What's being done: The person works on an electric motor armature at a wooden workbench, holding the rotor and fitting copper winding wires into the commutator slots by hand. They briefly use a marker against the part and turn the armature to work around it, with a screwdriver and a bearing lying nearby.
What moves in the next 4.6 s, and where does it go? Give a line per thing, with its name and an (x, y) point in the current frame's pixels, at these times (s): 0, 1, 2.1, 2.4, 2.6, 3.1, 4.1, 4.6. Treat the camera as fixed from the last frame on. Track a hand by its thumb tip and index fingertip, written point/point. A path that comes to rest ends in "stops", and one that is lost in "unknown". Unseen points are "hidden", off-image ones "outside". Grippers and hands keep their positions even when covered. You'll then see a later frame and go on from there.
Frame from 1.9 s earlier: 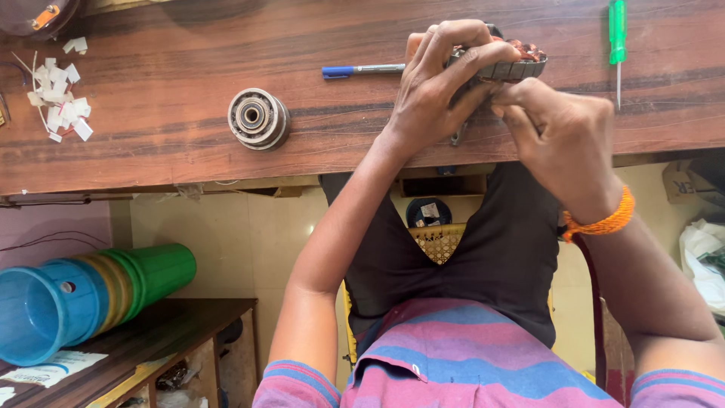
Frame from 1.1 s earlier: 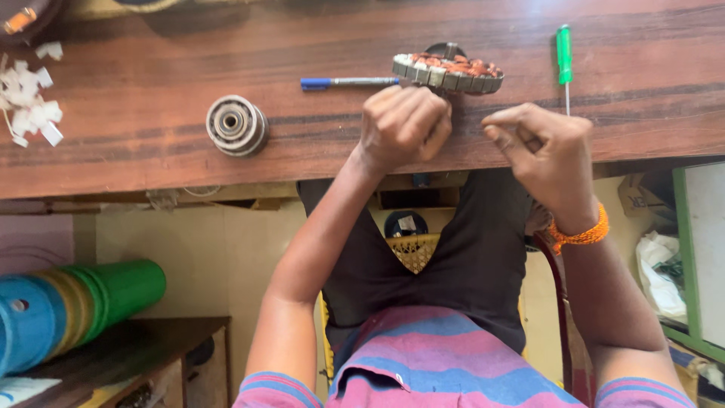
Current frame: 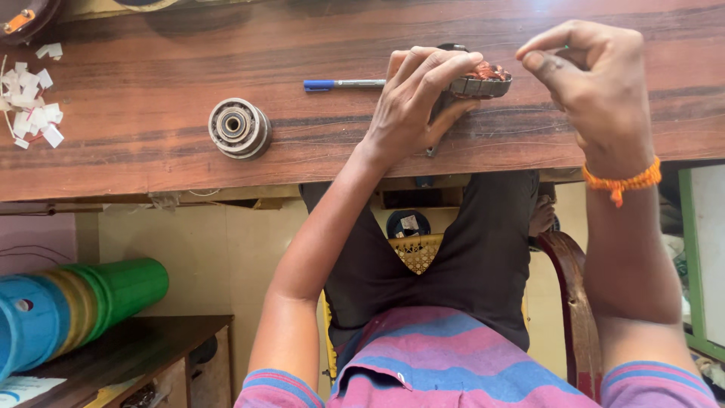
copper-wound motor armature: (461, 79) (465, 82) (454, 69) (448, 70) (453, 69) (465, 73) (467, 76) (455, 73)
left hand: (477, 104)/(474, 54) (472, 99)/(493, 69) (463, 104)/(455, 105) (452, 92)/(442, 97) (453, 92)/(444, 97) (479, 93)/(470, 33) (464, 110)/(480, 97) (449, 99)/(439, 111)
right hand: (526, 58)/(521, 54) (473, 118)/(468, 109) (491, 102)/(494, 98) (469, 56)/(468, 54) (465, 38)/(465, 35) (500, 41)/(501, 38) (476, 123)/(470, 121) (496, 111)/(500, 109)

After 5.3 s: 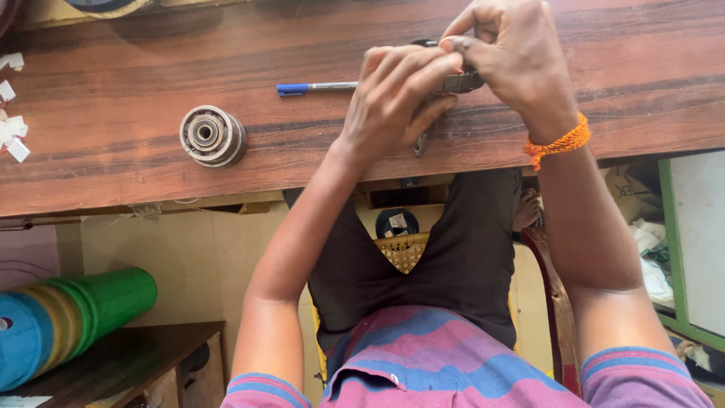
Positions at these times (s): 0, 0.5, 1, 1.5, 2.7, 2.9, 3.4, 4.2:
left hand: (451, 99)/(448, 65) (446, 100)/(462, 59) (457, 95)/(470, 56) (437, 97)/(432, 102) (436, 90)/(442, 80) (451, 95)/(454, 47) (443, 103)/(457, 68) (427, 97)/(418, 110)
right hand: (450, 34)/(447, 34) (480, 84)/(485, 78) (468, 106)/(462, 106) (478, 120)/(480, 119) (446, 15)/(449, 20) (475, 24)/(477, 26) (475, 106)/(477, 102) (481, 118)/(483, 114)

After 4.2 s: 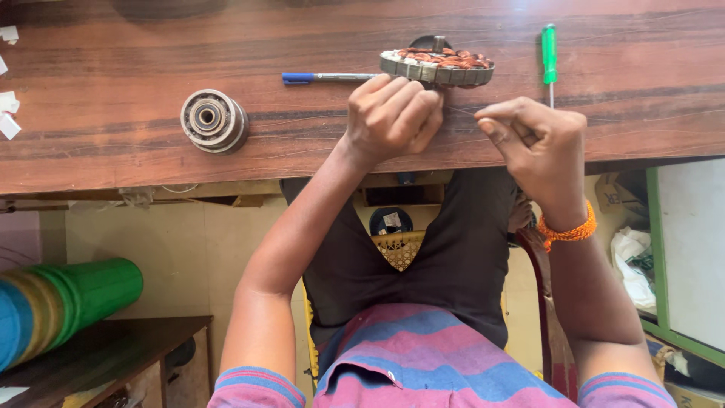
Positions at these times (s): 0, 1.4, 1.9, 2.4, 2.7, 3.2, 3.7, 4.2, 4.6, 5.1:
copper-wound motor armature: (437, 68) (446, 76) (448, 73) (439, 68) (434, 67) (453, 70) (453, 78) (452, 68) (444, 64) (436, 66)
left hand: (430, 93)/(421, 105) (448, 100)/(448, 36) (448, 106)/(469, 80) (433, 93)/(424, 104) (429, 90)/(417, 105) (458, 99)/(461, 72) (463, 101)/(460, 32) (462, 105)/(464, 99) (434, 91)/(424, 106) (429, 87)/(419, 97)
right hand: (483, 117)/(484, 113) (482, 97)/(483, 94) (455, 122)/(452, 118) (486, 124)/(486, 122) (466, 62)/(469, 63) (473, 35)/(471, 32) (495, 93)/(496, 92) (468, 119)/(468, 117) (497, 105)/(498, 106) (460, 31)/(456, 30)

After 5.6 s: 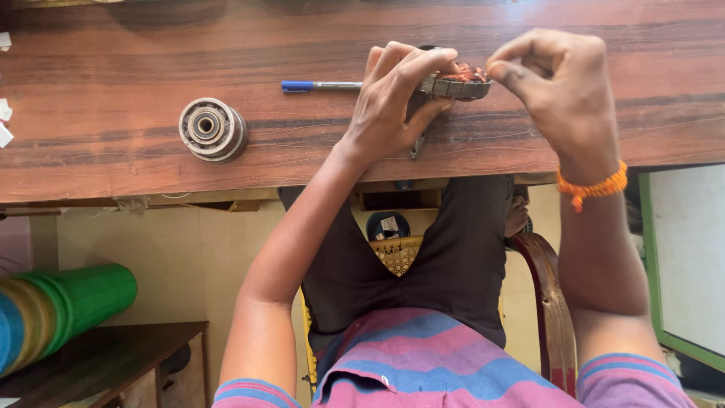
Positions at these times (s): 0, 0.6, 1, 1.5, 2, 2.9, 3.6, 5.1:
copper-wound motor armature: (446, 83) (450, 85) (442, 75) (425, 75) (430, 79) (449, 82) (439, 75) (447, 75)
left hand: (453, 104)/(448, 51) (455, 103)/(464, 76) (452, 106)/(442, 112) (423, 97)/(413, 108) (420, 94)/(414, 99) (457, 102)/(457, 67) (448, 108)/(465, 101) (453, 104)/(452, 77)
right hand: (492, 66)/(491, 60) (460, 123)/(457, 112) (474, 132)/(475, 127) (447, 62)/(447, 59) (448, 54)/(445, 49) (480, 104)/(481, 103) (467, 120)/(460, 115) (458, 38)/(454, 37)

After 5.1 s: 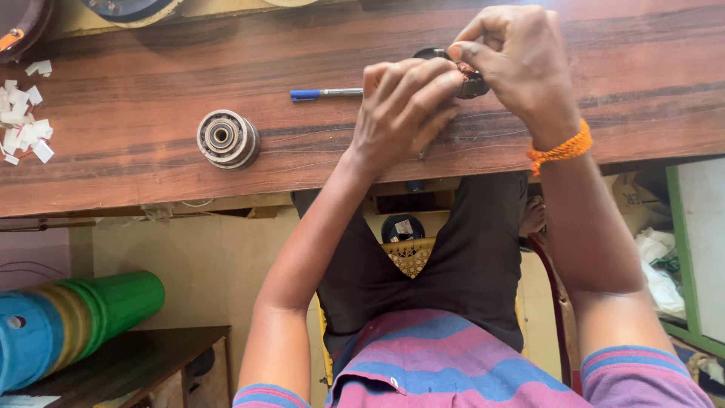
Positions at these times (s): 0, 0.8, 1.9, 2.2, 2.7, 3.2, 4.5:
left hand: (456, 105)/(453, 79) (458, 112)/(469, 102) (427, 96)/(418, 108) (452, 106)/(454, 81) (451, 101)/(452, 68) (462, 102)/(458, 56) (456, 102)/(451, 105)
right hand: (459, 40)/(456, 39) (468, 119)/(469, 117) (447, 56)/(448, 53) (451, 41)/(451, 40) (473, 96)/(482, 95) (499, 65)/(498, 59) (476, 134)/(473, 126)

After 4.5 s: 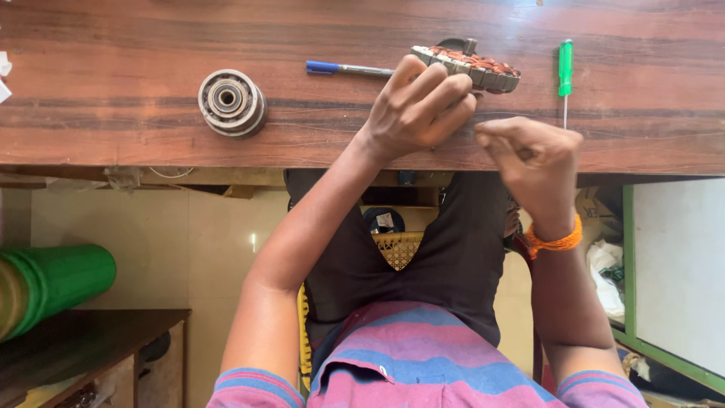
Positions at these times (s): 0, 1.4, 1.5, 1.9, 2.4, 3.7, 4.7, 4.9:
copper-wound motor armature: (467, 69) (467, 77) (469, 79) (472, 76) (462, 67) (474, 83) (466, 63) (465, 62)
left hand: (467, 98)/(462, 99) (471, 96)/(484, 50) (475, 95)/(489, 66) (475, 107)/(495, 83) (454, 96)/(444, 109) (479, 99)/(493, 63) (461, 92)/(455, 105) (454, 87)/(444, 100)
right hand: (483, 132)/(482, 123) (509, 90)/(514, 85) (500, 90)/(503, 85) (475, 116)/(474, 110) (493, 126)/(498, 126) (512, 91)/(521, 87) (501, 133)/(504, 123) (507, 85)/(508, 84)

